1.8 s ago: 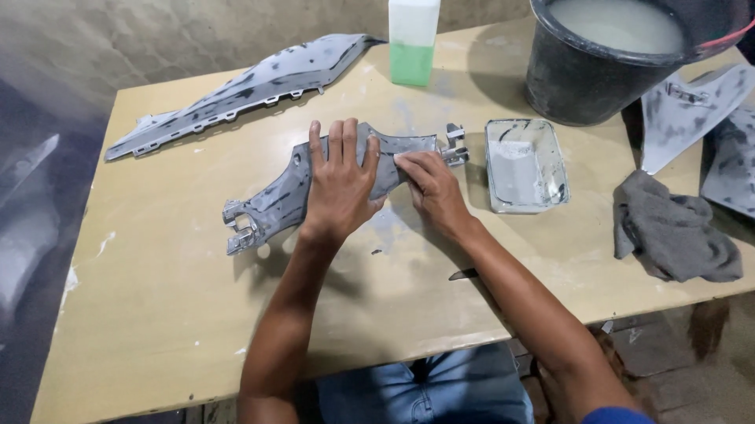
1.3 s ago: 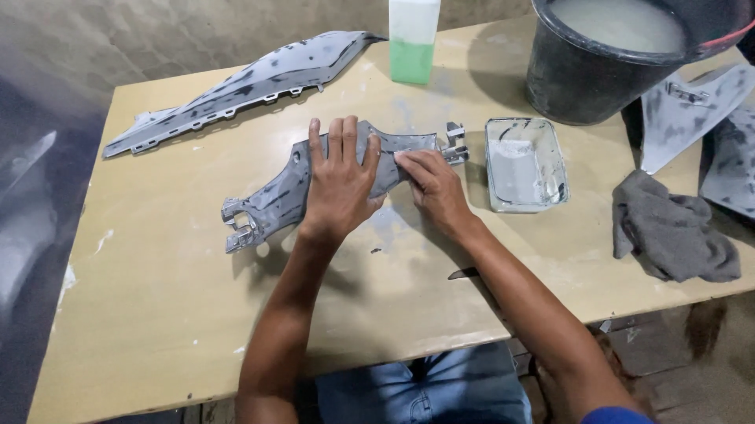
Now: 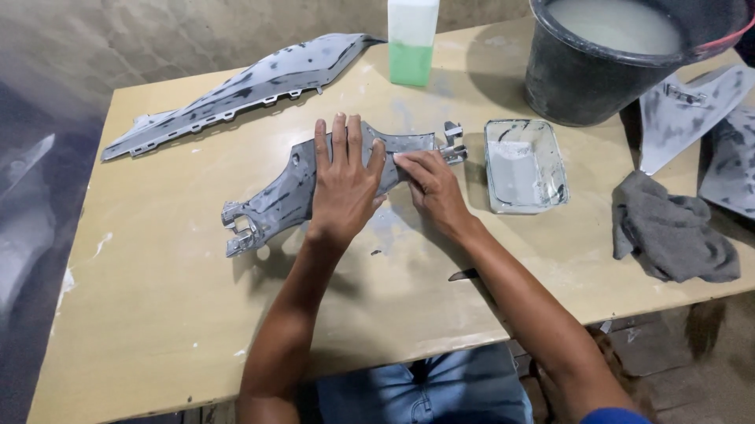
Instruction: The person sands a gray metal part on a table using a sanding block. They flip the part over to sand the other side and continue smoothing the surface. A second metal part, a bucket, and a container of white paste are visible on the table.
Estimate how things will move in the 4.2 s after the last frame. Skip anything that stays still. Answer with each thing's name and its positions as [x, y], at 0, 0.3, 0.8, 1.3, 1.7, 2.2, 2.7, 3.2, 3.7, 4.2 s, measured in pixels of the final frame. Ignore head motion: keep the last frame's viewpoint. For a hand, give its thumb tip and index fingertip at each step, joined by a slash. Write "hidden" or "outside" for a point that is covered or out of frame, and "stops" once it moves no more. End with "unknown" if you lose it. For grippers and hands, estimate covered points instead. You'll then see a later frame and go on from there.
right hand: [406, 173]/[392, 161] [419, 167]/[408, 156] [414, 169]/[401, 156] [407, 173]/[392, 161] [411, 171]/[398, 160] [407, 176]/[396, 167] [405, 173]/[394, 165] [409, 175]/[396, 162] [413, 178]/[401, 162] [417, 173]/[405, 160]

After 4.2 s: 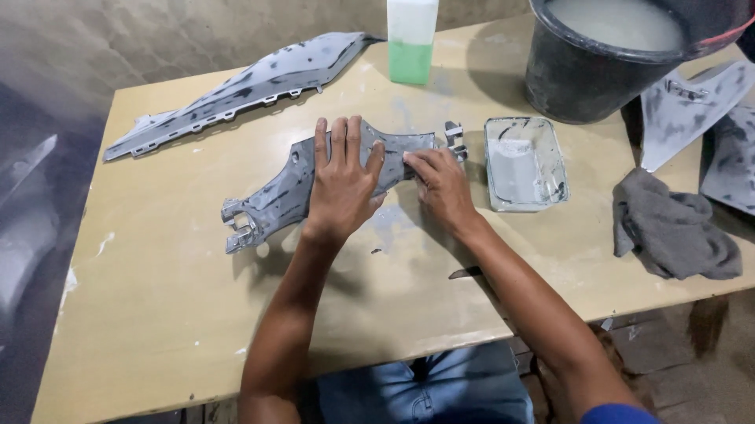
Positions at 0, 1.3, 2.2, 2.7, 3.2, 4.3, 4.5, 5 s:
small piece of sandpaper: [408, 155] [398, 159] [396, 164] [396, 167] [399, 167] [410, 159] [392, 162] [386, 162]
left hand: [378, 191]/[376, 146] [378, 192]/[377, 147] [377, 193]/[377, 146] [380, 191]/[378, 145] [378, 192]/[377, 146] [378, 189]/[376, 138] [377, 192]/[373, 140] [377, 193]/[367, 132]
right hand: [416, 173]/[404, 159] [407, 174]/[393, 163] [401, 178]/[389, 166] [400, 180]/[389, 168] [403, 180]/[392, 169] [416, 175]/[404, 162] [395, 182]/[383, 165] [395, 187]/[377, 164]

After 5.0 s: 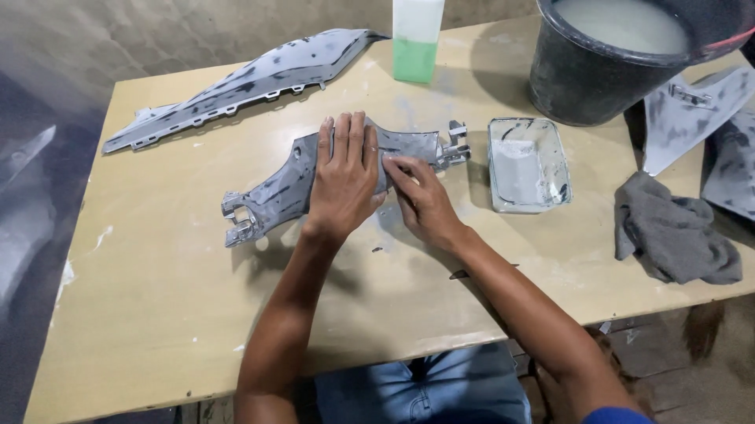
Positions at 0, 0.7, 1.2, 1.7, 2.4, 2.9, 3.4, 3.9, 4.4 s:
small piece of sandpaper: [388, 159] [427, 141] [423, 141] [426, 142] [402, 152] [409, 148] [425, 137] [396, 153] [398, 147]
left hand: [378, 190]/[370, 128] [378, 188]/[372, 130] [379, 188]/[373, 131] [376, 187]/[373, 131] [378, 190]/[373, 134] [380, 190]/[374, 135] [380, 188]/[377, 145] [371, 192]/[372, 139] [368, 195]/[370, 136]
right hand: [397, 184]/[379, 161] [427, 180]/[413, 141] [418, 194]/[414, 144] [423, 190]/[417, 143] [405, 202]/[394, 155] [412, 197]/[398, 153] [425, 186]/[415, 139] [401, 205]/[386, 157] [404, 198]/[389, 151]

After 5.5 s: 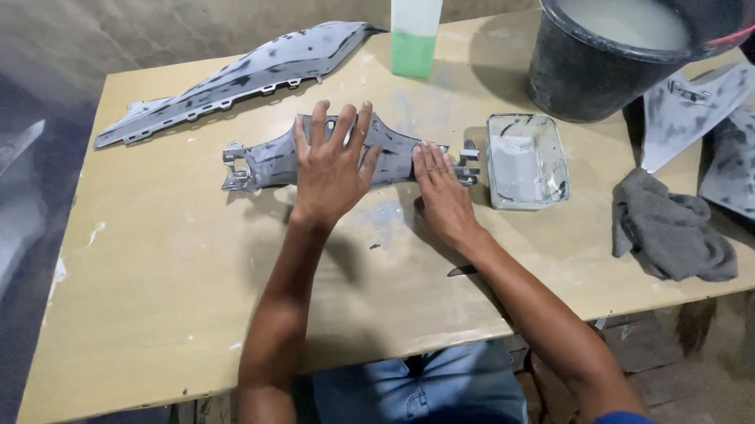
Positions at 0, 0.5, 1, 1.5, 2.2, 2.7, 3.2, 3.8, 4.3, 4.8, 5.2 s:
small piece of sandpaper: [428, 148] [419, 145] [424, 141] [423, 145] [410, 141] [432, 144] [433, 146] [432, 146] [420, 143] [436, 142] [414, 156]
left hand: [377, 145]/[369, 106] [370, 127]/[356, 107] [372, 127]/[363, 100] [368, 126]/[361, 101] [367, 128]/[364, 106] [366, 130]/[360, 104] [367, 131]/[363, 103] [367, 132]/[363, 105] [365, 131]/[362, 105] [381, 146]/[362, 105] [385, 161]/[362, 105]
right hand: [424, 200]/[416, 148] [426, 195]/[410, 147] [435, 193]/[414, 144] [414, 202]/[412, 153] [388, 205]/[397, 144] [396, 206]/[420, 149] [410, 205]/[422, 152] [414, 207]/[421, 154] [395, 205]/[408, 149] [401, 199]/[424, 150] [394, 217]/[401, 161]

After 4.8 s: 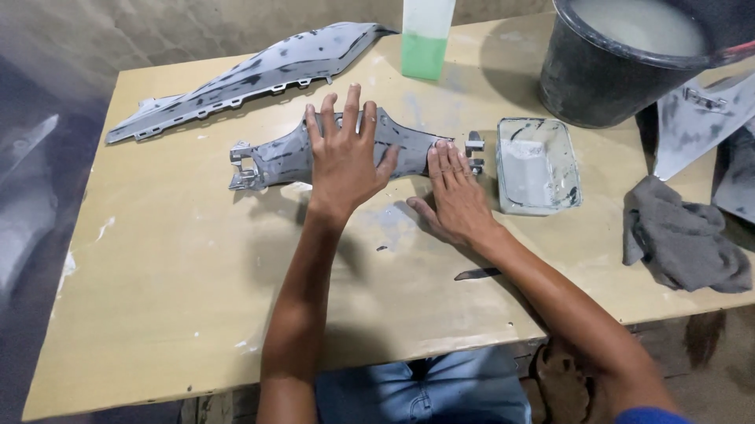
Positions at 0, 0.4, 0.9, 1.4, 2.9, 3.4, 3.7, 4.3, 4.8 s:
gray curved fairing part with end brackets: [353, 148] [353, 149] [353, 147] [354, 144] [350, 151] [349, 152] [347, 156] [366, 95] [383, 106]
small piece of sandpaper: [444, 144] [421, 157] [440, 131] [436, 134] [429, 153] [419, 160] [422, 139] [425, 121] [437, 129]
left hand: [390, 147]/[371, 106] [393, 161]/[371, 105] [399, 169]/[372, 104] [397, 163]/[372, 104] [374, 138]/[370, 103] [375, 136]/[371, 102] [374, 137]/[371, 103] [384, 125]/[334, 82] [408, 214]/[359, 155]
right hand: [408, 200]/[431, 152] [401, 218]/[409, 162] [416, 181]/[428, 133] [428, 177]/[426, 133] [414, 198]/[412, 155] [418, 180]/[415, 155] [420, 140]/[423, 140] [424, 120]/[420, 126] [423, 135]/[418, 140]

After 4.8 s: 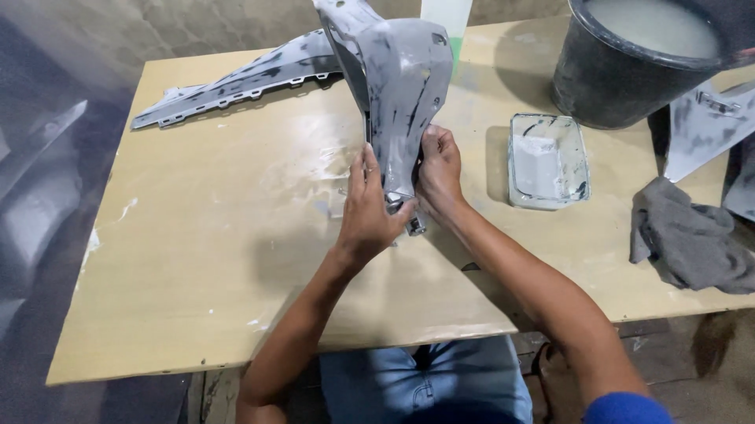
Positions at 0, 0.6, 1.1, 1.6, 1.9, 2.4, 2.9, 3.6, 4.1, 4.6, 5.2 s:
gray curved fairing part with end brackets: [393, 100] [396, 129] [380, 163] [380, 162] [382, 161] [388, 164] [385, 164] stops
small piece of sandpaper: [444, 123] [458, 133] [454, 146] [520, 139] [518, 160] [525, 132] [399, 170] [402, 174] [420, 147] [399, 173] [411, 156]
left hand: [413, 205]/[368, 145] [375, 224]/[368, 161] [304, 219]/[346, 165] [403, 200]/[391, 143] [420, 193]/[405, 141] [388, 209]/[384, 150] [394, 215]/[382, 147] [396, 216]/[385, 152] [401, 212]/[385, 152] [387, 211]/[382, 150] [394, 211]/[381, 150]
right hand: [430, 130]/[426, 134] [479, 120]/[469, 121] [449, 150]/[453, 143] [517, 153]/[516, 139] [521, 177]/[514, 168] [531, 136]/[521, 128] [403, 212]/[386, 188] [403, 224]/[392, 189] [414, 191]/[406, 156] [400, 218]/[386, 187] [404, 207]/[398, 167]

